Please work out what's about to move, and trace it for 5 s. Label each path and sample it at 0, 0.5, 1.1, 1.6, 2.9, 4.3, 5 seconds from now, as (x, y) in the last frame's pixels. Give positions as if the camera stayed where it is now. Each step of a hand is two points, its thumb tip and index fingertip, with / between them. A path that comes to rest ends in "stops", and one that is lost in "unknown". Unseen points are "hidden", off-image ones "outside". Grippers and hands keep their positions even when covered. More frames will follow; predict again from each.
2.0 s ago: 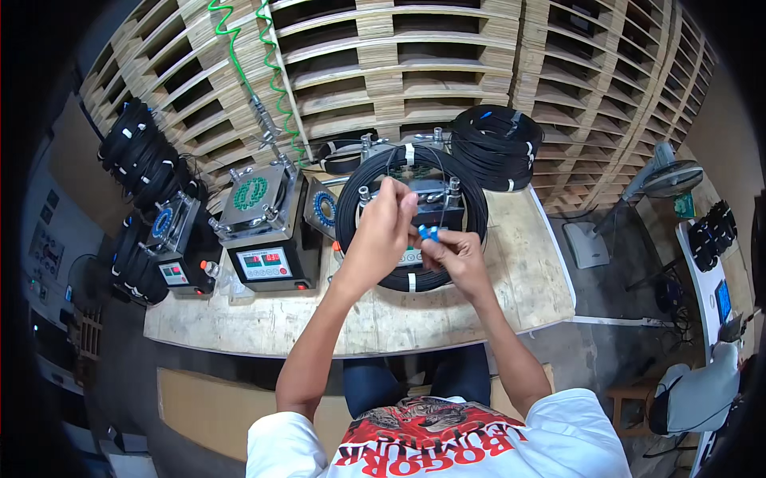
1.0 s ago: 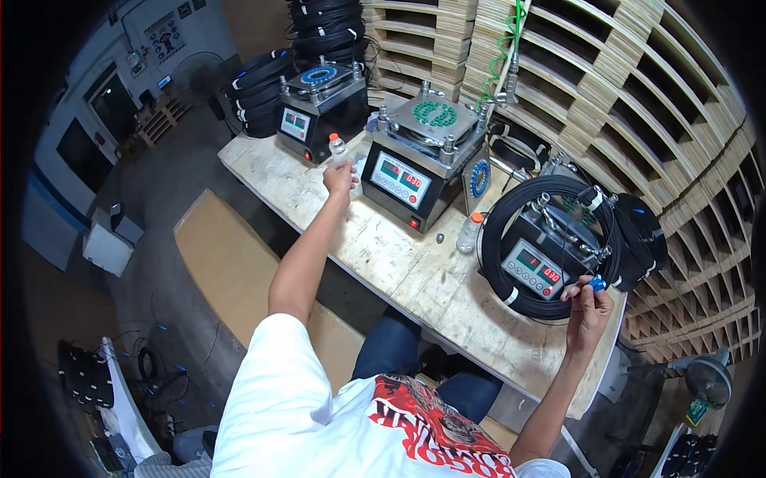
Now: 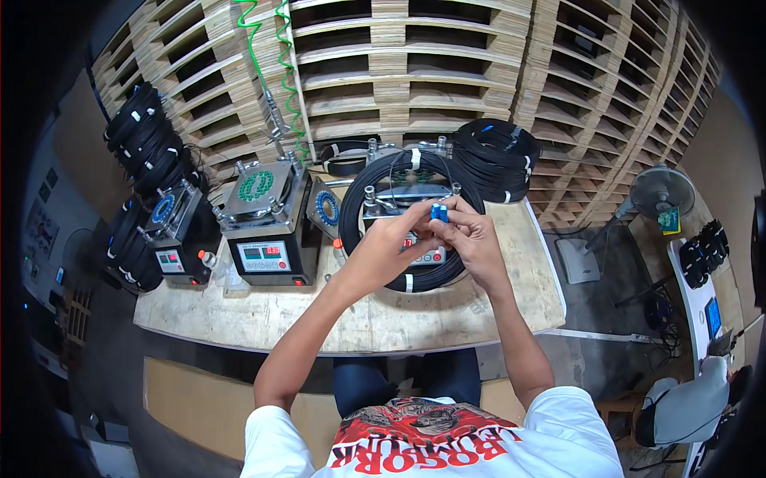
blue fiber connector: (436, 212) (354, 80) (396, 118) (393, 142) hidden hidden (405, 156)
blue fiber connector: (444, 214) (483, 123) (426, 109) (417, 142) (396, 143) (416, 149) (419, 149)
left hand: (436, 242)/(442, 211) (339, 98)/(343, 87) (389, 118)/(392, 114) (387, 149)/(389, 145) (385, 149)/(387, 146) (408, 154)/(409, 151) (388, 154)/(405, 161)
right hand: (434, 219)/(424, 211) (482, 133)/(486, 132) (436, 113)/(423, 109) (425, 149)/(421, 148) (416, 155)/(413, 156) (434, 129)/(431, 134) (437, 144)/(445, 153)

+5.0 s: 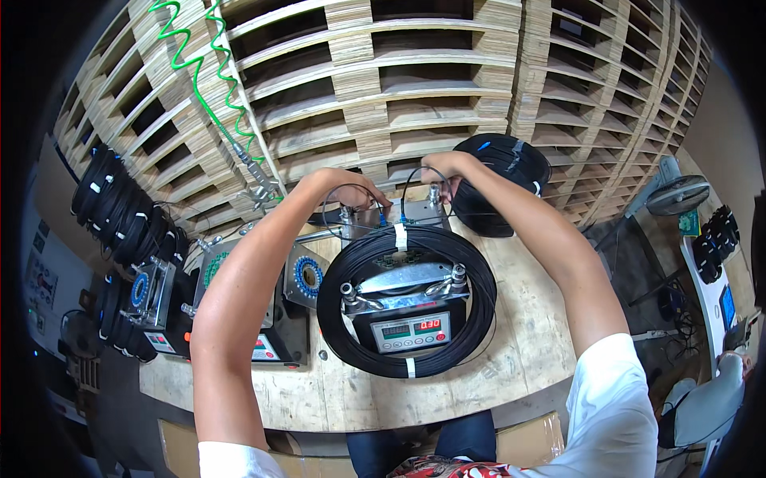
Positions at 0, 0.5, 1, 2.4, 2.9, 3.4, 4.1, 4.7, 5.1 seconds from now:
left hand: (362, 209)/(386, 213) (360, 206)/(387, 212) (363, 205)/(384, 210) (345, 159)/(344, 165) (327, 215)/(339, 219) (331, 193)/(339, 197) (337, 185)/(345, 195) (329, 179)/(341, 189) (331, 198)/(336, 199)
right hand: (422, 182)/(434, 191) (439, 179)/(431, 172) (437, 178)/(429, 170) (466, 215)/(453, 223) (468, 213)/(458, 220) (468, 213)/(460, 217) (469, 219)/(463, 220) (469, 219)/(464, 218) (461, 220)/(456, 219)

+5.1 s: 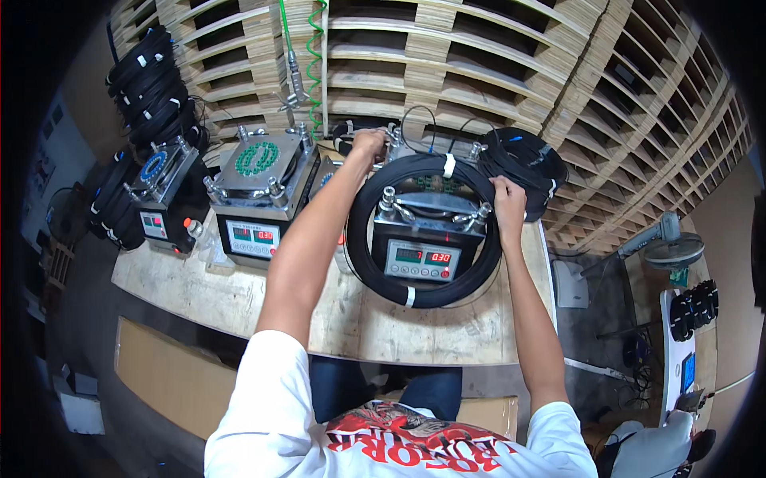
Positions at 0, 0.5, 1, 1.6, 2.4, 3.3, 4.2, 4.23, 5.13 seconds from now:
left hand: (387, 131)/(390, 134) (419, 217)/(406, 202) (388, 203)/(377, 195) (380, 204)/(376, 204) (375, 192)/(369, 172) stops
right hand: (500, 179)/(494, 179) (509, 170)/(498, 175) (510, 171)/(499, 177) (511, 173)/(500, 177) (500, 212)/(508, 199) (497, 227)/(504, 216) stops

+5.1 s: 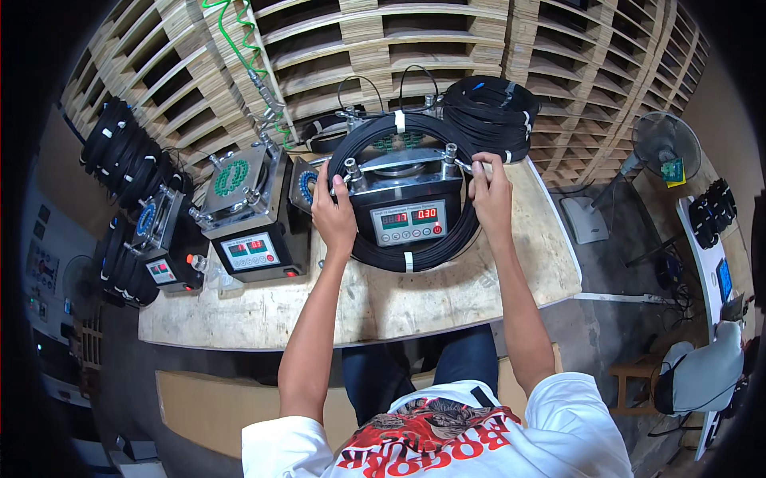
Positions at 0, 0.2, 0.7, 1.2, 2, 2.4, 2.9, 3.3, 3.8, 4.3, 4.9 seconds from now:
left hand: (338, 177)/(327, 162) (337, 177)/(327, 163) (338, 177)/(328, 163) (338, 176)/(329, 162) (352, 182)/(328, 164) (346, 186)/(328, 171) (343, 187)/(325, 172) (344, 193)/(323, 177) (345, 188)/(336, 188) (345, 194)/(335, 195) (331, 116)/(342, 130)
right hand: (473, 168)/(473, 161) (473, 167)/(474, 160) (457, 193)/(465, 185) (431, 230)/(436, 220) (486, 178)/(485, 163) (484, 167)/(479, 154) (486, 166)/(478, 153) (491, 164)/(493, 152) (467, 172)/(473, 167) (465, 176)/(474, 171) (457, 105)/(453, 110)

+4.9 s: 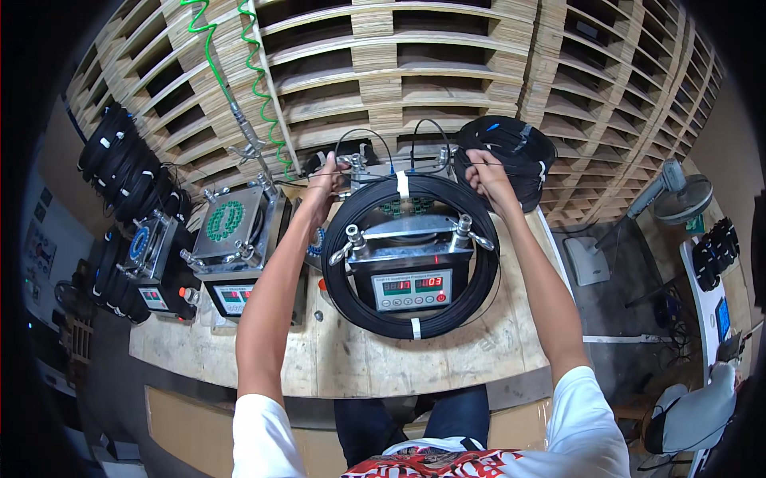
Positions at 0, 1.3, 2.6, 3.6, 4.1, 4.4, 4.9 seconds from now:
left hand: (335, 156)/(346, 173) (366, 164)/(368, 169) (358, 164)/(350, 168) (358, 165)/(352, 170) (356, 164)/(353, 170) (357, 164)/(356, 165) (361, 164)/(368, 163)
right hand: (472, 154)/(467, 158) (451, 156)/(447, 158) (434, 155)/(428, 155) (440, 154)/(438, 157) (445, 156)/(446, 150) (448, 154)/(448, 149) (448, 149)/(446, 155)

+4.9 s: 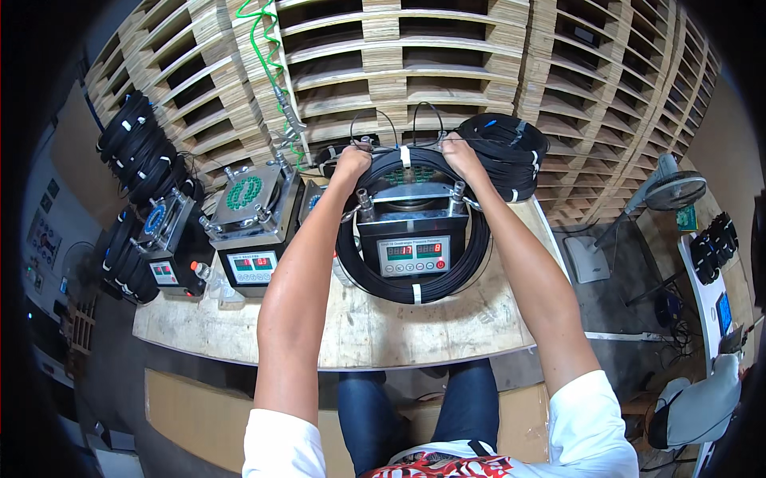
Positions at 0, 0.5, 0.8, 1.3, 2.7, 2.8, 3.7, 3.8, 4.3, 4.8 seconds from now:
left hand: (366, 152)/(372, 151) (363, 154)/(359, 154) (356, 153)/(359, 154) (354, 150)/(352, 154) (354, 153)/(353, 139) (355, 151)/(353, 139) (356, 151)/(348, 142) (355, 148)/(347, 142) (357, 149)/(349, 140) (355, 140)/(349, 144)
right hand: (443, 139)/(443, 144) (444, 143)/(441, 143) (432, 144)/(427, 145) (447, 141)/(436, 144) (453, 131)/(446, 141) stops

